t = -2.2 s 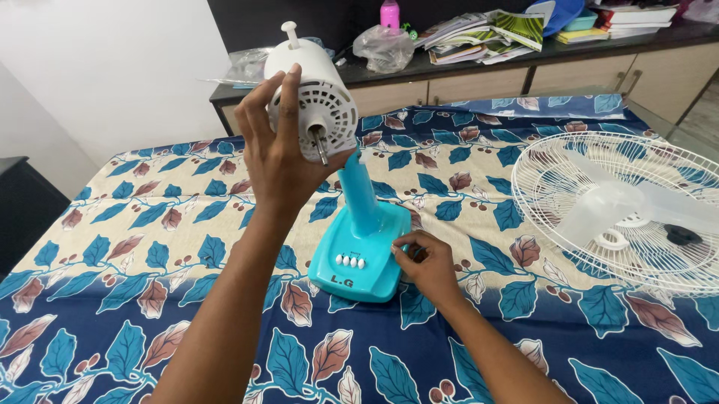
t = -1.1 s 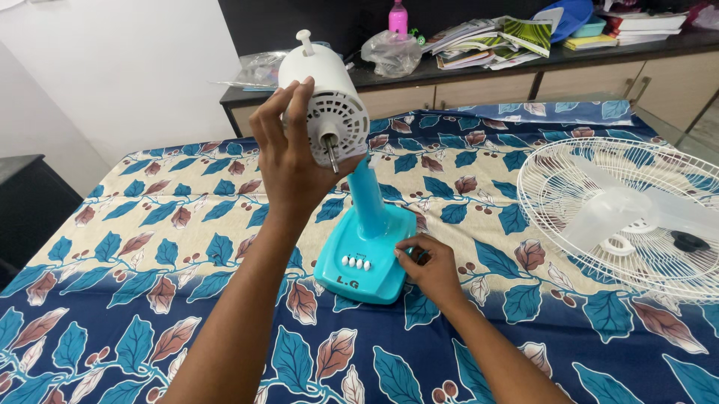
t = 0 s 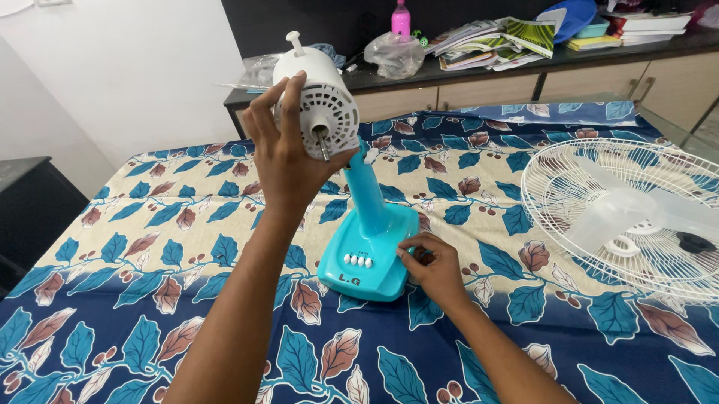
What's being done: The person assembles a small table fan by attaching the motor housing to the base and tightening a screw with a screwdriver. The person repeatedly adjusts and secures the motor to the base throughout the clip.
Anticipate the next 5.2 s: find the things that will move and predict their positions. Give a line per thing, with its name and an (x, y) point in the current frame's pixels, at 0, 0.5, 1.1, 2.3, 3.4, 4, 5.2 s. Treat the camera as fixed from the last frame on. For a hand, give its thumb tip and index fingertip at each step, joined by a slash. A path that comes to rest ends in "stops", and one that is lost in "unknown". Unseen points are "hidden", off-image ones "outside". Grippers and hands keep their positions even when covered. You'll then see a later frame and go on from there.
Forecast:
turquoise table fan with white motor housing: (359, 182) (357, 179) (356, 179) (357, 173) (353, 169) (362, 167) (364, 167)
small metal screw: hidden hidden (354, 131) (366, 134) (372, 133) (379, 131) (363, 127)
left hand: (358, 153)/(300, 81) (358, 149)/(296, 77) (366, 144)/(321, 81) (368, 197)/(316, 165) (381, 151)/(296, 114) (375, 152)/(321, 96) (372, 148)/(306, 94)
right hand: (399, 255)/(399, 248) (374, 194)/(377, 187) (354, 133)/(358, 121) (374, 143)/(373, 131) (376, 143)/(379, 131) (382, 141)/(384, 128) (365, 136)/(370, 125)

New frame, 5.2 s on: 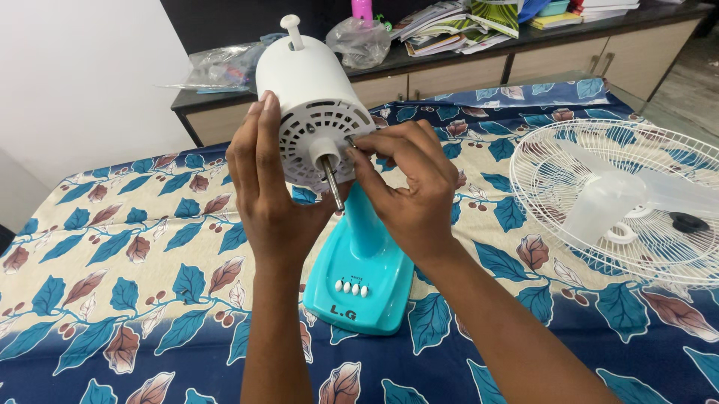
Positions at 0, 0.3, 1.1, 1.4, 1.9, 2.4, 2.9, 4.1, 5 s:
small metal screw: (351, 143) (351, 143) hidden hidden hidden (359, 143) (354, 144) hidden (367, 144)
left hand: (361, 165)/(271, 106) (361, 167)/(282, 109) (363, 173)/(287, 113) stops
right hand: (354, 153)/(359, 139) (353, 152)/(361, 141) (347, 148)/(363, 102) (357, 149)/(370, 107) (355, 151)/(362, 140) (362, 150)/(367, 140) (355, 151)/(360, 143) (362, 152)/(365, 145) (364, 148)/(376, 140)

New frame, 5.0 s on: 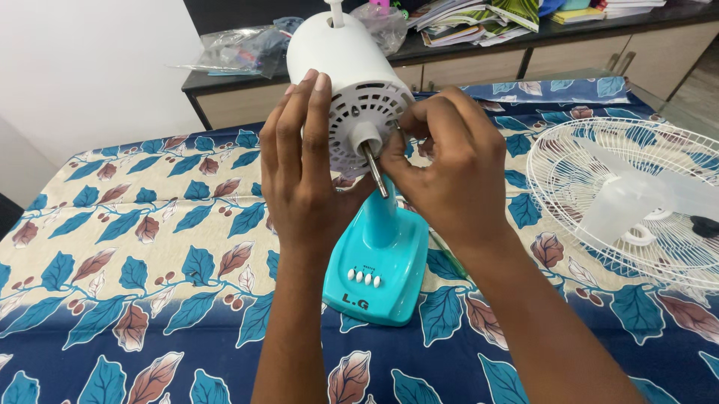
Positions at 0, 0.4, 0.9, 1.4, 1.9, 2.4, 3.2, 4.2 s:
right hand: (394, 132)/(409, 123) (386, 142)/(404, 133) (387, 137)/(404, 131) (389, 137)/(401, 128) (394, 135)/(401, 125) (394, 131)/(405, 127) (389, 133)/(398, 122) (383, 126)/(394, 64)

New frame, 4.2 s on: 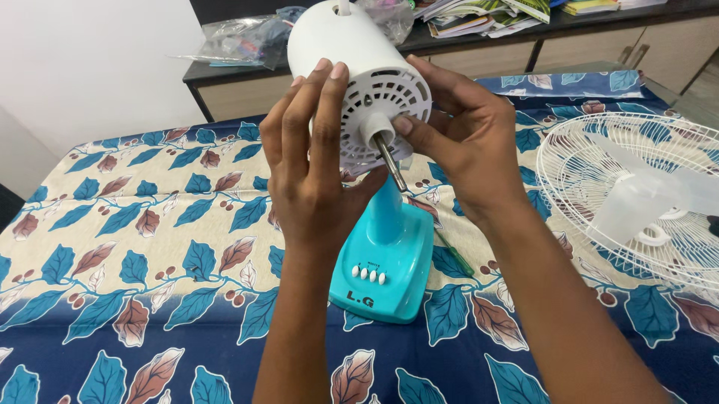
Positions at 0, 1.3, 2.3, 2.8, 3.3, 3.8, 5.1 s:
left hand: (385, 156)/(339, 86) (402, 143)/(340, 80) (397, 139)/(337, 75) (403, 139)/(337, 78) (398, 138)/(334, 77) stops
right hand: (392, 124)/(405, 59) (403, 128)/(417, 115) (398, 120)/(415, 115) (396, 120)/(417, 117) (396, 126)/(415, 120) (399, 118)/(420, 111) (402, 123)/(420, 113)

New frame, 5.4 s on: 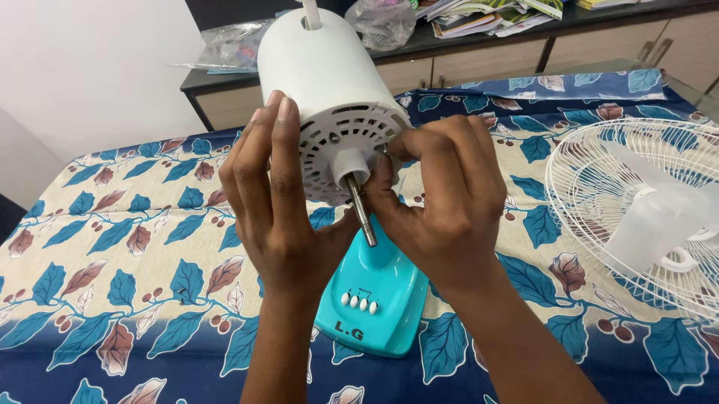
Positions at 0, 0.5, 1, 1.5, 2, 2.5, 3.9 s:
green-handled screwdriver: hidden hidden (454, 282) (454, 282) (454, 282) (454, 282) (427, 216)
left hand: (367, 164)/(287, 110) (384, 179)/(281, 113) (381, 214)/(256, 150) (337, 277)/(269, 221) (330, 252)/(250, 176) (246, 65)/outside (348, 27)/(346, 30)
right hand: (380, 149)/(400, 144) (411, 173)/(428, 168) outside/(411, 350) outside (450, 398)/(438, 374) (467, 380)/(455, 355) (421, 227)/(426, 191)

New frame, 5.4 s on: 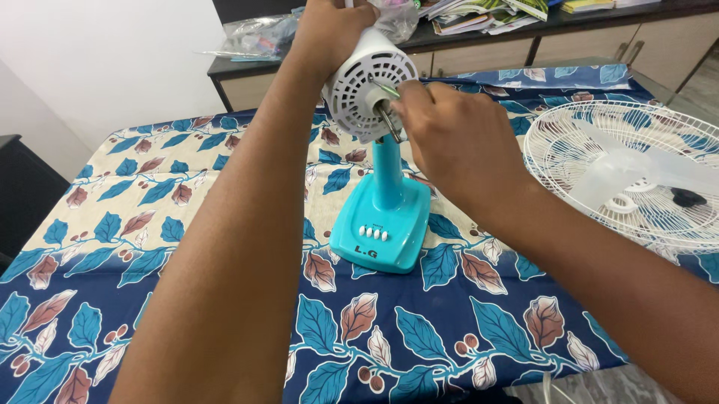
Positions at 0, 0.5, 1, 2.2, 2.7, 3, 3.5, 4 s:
turquoise table fan with white motor housing: (385, 153) (385, 155) (384, 157) (385, 144) (375, 150) (376, 154) (384, 126) (379, 174)
green-handled screwdriver: (389, 92) (386, 89) (384, 95) (481, 187) (475, 192) (475, 192) hidden hidden
left hand: (374, 14)/(362, 13) (371, 14)/(361, 17) outside/(366, 20) (339, 141)/(324, 116) (394, 165)/(393, 155) (394, 162)/(394, 153) (414, 134)/(405, 126) (408, 157)/(395, 159)
right hand: (398, 110)/(413, 104) (426, 108)/(424, 86) (412, 124)/(414, 112) (478, 189)/(480, 183) (471, 226)/(468, 217) (474, 224)/(471, 222) (478, 228)/(475, 221) (498, 203)/(488, 208)

